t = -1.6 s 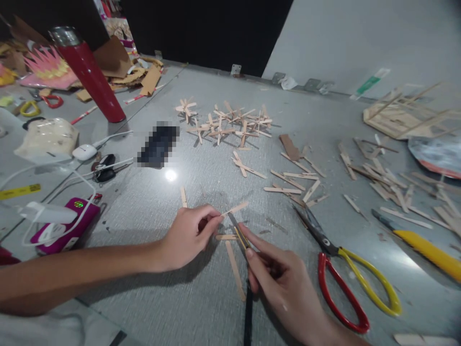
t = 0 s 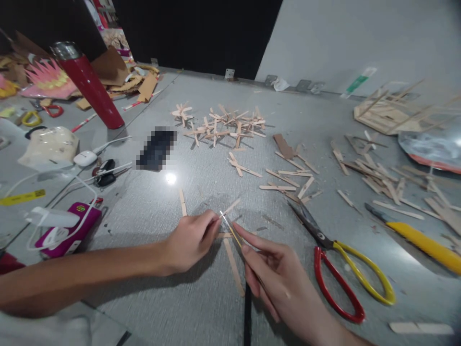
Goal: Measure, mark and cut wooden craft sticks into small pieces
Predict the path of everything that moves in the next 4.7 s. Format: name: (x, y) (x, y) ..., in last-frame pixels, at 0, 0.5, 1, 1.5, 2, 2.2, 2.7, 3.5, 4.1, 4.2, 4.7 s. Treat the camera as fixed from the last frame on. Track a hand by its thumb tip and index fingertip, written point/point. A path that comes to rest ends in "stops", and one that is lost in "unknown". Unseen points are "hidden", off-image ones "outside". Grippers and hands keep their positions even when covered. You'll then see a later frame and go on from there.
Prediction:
slim metal craft knife: (235, 236) (235, 237) (236, 239) (239, 248) (269, 216) (265, 217) (264, 219) (259, 222) (261, 221) (264, 220) (258, 225)
wooden craft stick being trimmed: (226, 210) (224, 214) (222, 208) (218, 201) (238, 226) (239, 229) (238, 233) (222, 208) (238, 236) (239, 235) (230, 223)
left hand: (219, 222)/(216, 233) (220, 224)/(216, 235) (217, 219)/(215, 229) (214, 209)/(211, 223) (231, 232)/(231, 239) (233, 237)/(228, 245) (229, 232)/(226, 244) (232, 224)/(224, 228) (232, 239)/(228, 251) (232, 239)/(230, 248) (220, 223)/(221, 229)
right hand: (236, 241)/(227, 227) (235, 237)/(225, 222) (234, 241)/(225, 226) (245, 245)/(232, 227) (256, 225)/(248, 228) (250, 228)/(247, 238) (248, 229)/(247, 243) (245, 233)/(239, 236) (249, 229)/(248, 239) (252, 228)/(251, 236) (249, 232)/(250, 222)

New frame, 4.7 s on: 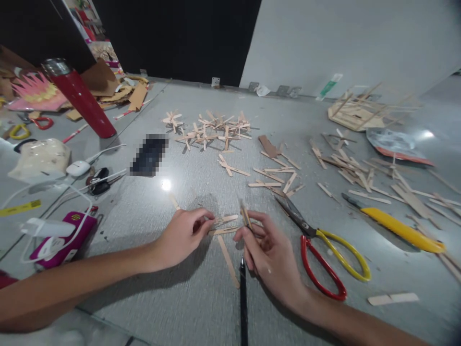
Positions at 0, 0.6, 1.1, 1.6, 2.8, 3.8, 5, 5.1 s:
slim metal craft knife: (247, 220) (241, 223) (253, 216) (245, 240) (234, 234) (232, 229) (225, 229) (225, 228)
wooden craft stick being trimmed: (223, 221) (213, 212) (206, 203) (226, 241) (213, 219) (214, 223) hidden hidden
left hand: (213, 221)/(214, 227) (210, 213)/(208, 221) (210, 203)/(205, 209) (232, 234)/(220, 252) (209, 220)/(211, 222) (212, 221)/(212, 227) (212, 224)/(208, 237) (213, 223)/(209, 235)
right hand: (239, 226)/(240, 218) (243, 233)/(233, 211) (246, 225)/(245, 211) (240, 239)/(236, 245) (238, 240)/(226, 221) (239, 239)/(225, 217) (247, 244)/(221, 219) (249, 247)/(220, 223)

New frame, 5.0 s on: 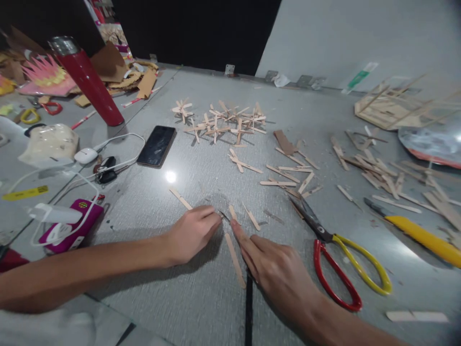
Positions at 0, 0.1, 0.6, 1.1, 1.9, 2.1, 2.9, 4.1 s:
slim metal craft knife: (234, 227) (233, 225) (231, 224) (231, 224) (238, 226) (242, 231) (257, 226) (244, 230)
wooden craft stick being trimmed: hidden hidden hidden hidden hidden (224, 224) (236, 241) (228, 226)
left hand: (220, 220)/(214, 233) (221, 219)/(216, 232) (220, 223)/(216, 232) (218, 222)/(216, 231) (216, 222)/(224, 222) (224, 224)/(224, 230) (233, 242)/(233, 248) (238, 230)/(226, 238)
right hand: (256, 244)/(231, 216) (258, 247)/(229, 220) (256, 246)/(225, 219) (256, 249)/(226, 221) (253, 249)/(243, 223) (249, 243)/(244, 220) (239, 239)/(236, 240) (254, 236)/(239, 216)

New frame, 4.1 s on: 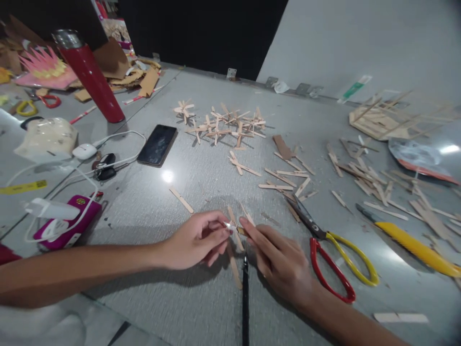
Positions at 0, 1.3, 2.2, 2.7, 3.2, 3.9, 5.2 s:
right hand: (252, 237)/(239, 217) (257, 236)/(242, 218) (248, 230)/(233, 234) (252, 238)/(237, 221) (254, 239)/(239, 221) (255, 246)/(246, 227) (258, 239)/(248, 221)

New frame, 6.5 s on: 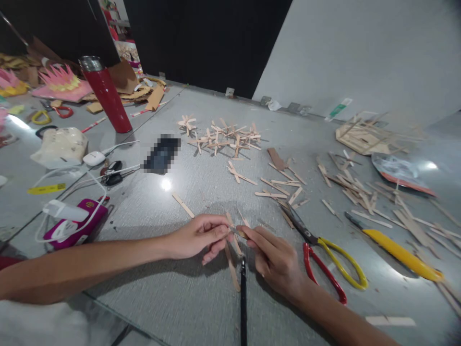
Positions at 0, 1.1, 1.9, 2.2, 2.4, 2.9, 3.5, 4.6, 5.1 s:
slim metal craft knife: (244, 235) (247, 236) (258, 220) (252, 222) (245, 224) (241, 226) (240, 225) (237, 219) (252, 226)
wooden craft stick being trimmed: (230, 230) (229, 227) (232, 230) (221, 216) (220, 216) (217, 217) (215, 213) (211, 213) (209, 214)
left hand: (234, 227)/(227, 243) (235, 229)/(221, 243) (239, 232)/(224, 247) (226, 216)/(222, 226) (224, 216)/(222, 226) (223, 214)/(224, 217) (221, 220)/(218, 216) (215, 219)/(215, 210) (217, 218)/(215, 208)
right hand: (251, 239)/(235, 229) (245, 234)/(233, 234) (255, 217)/(248, 221) (251, 223)/(240, 222) (248, 225)/(235, 222) (244, 226)/(234, 224) (244, 226)/(232, 226) (246, 223)/(232, 214) (265, 216)/(250, 205)

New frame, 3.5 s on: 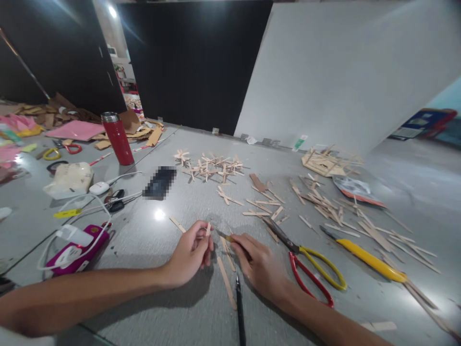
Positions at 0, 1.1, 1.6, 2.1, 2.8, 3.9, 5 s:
slim metal craft knife: (230, 238) (227, 234) (225, 211) stops
wooden craft stick being trimmed: (208, 230) (205, 230) (204, 232) (205, 229) (204, 228) hidden (195, 221)
left hand: (214, 236)/(212, 234) (209, 236)/(208, 229) (211, 235)/(209, 227) (211, 235)/(208, 225) (208, 235)/(205, 220) (205, 239)/(213, 231) (217, 244)/(227, 230)
right hand: (234, 241)/(225, 242) (237, 240)/(224, 232) (251, 231)/(238, 222) (313, 208)/(316, 204) unknown

